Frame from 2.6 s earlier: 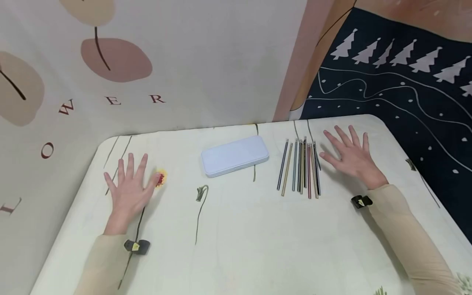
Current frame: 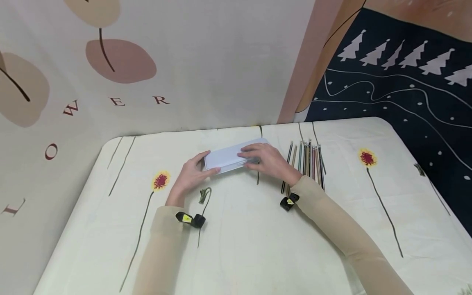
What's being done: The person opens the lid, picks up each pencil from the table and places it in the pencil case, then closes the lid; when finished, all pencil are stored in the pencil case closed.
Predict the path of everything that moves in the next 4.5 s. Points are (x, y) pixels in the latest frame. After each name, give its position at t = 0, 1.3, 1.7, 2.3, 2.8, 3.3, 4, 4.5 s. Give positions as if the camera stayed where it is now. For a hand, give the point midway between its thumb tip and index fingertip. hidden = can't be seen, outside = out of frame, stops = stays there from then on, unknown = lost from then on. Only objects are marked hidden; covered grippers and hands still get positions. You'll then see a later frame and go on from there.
right hand: (235, 161) (235, 153) (234, 154) (234, 152) (245, 153) (252, 142) (249, 118) (253, 114)

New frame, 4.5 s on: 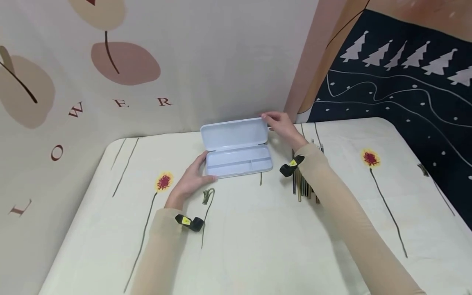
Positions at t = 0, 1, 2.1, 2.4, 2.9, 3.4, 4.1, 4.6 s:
dark navy pencil: (326, 170) (326, 170) (326, 170) (326, 170) (326, 170) (330, 175) (330, 169) (322, 159)
right hand: (256, 115) (294, 124) (319, 155) (324, 162) (322, 164) (319, 164) (320, 158) (316, 153)

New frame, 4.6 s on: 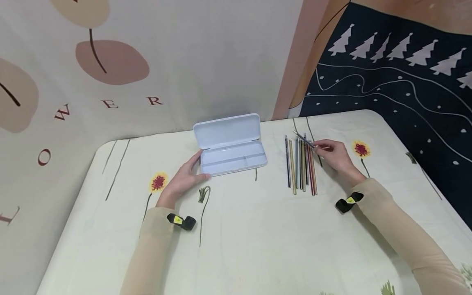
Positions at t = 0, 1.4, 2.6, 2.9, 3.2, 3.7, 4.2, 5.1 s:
dark navy pencil: (314, 147) (279, 148) (243, 151) (238, 153) (235, 154) (232, 156) stops
right hand: (309, 146) (274, 148) (239, 151) (233, 153) (229, 154) (225, 155) (225, 154) (234, 153)

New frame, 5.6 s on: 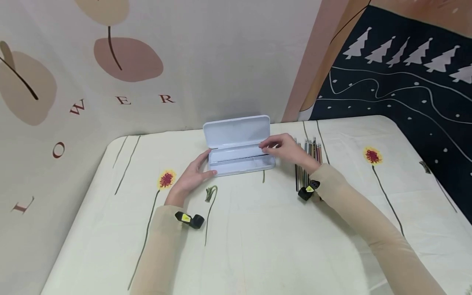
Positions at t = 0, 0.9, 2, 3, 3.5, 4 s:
tan pencil: hidden (322, 173) (322, 173) (316, 167) (313, 164) (310, 155)
right hand: (256, 148) (286, 149) (318, 161) (308, 159) (305, 155) (301, 152)

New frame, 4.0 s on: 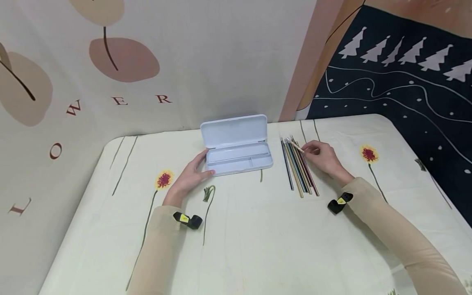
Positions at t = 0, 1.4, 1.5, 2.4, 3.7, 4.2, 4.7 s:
tan pencil: (307, 154) (271, 153) (269, 153) (243, 153) (237, 157) stops
right hand: (298, 151) (266, 152) (262, 153) (235, 153) (229, 154) (240, 149) (254, 144)

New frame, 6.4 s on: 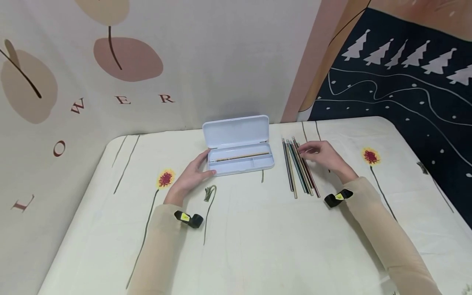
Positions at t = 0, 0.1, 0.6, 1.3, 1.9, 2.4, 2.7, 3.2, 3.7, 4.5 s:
red pencil: (308, 170) (308, 170) (308, 170) (307, 167) (308, 162) (308, 155) (300, 153) (283, 151) (262, 148) (240, 148)
right hand: (294, 152) (295, 153) (302, 158) (298, 156) (299, 154) (300, 151) (293, 150) (275, 150) (255, 148) (232, 149)

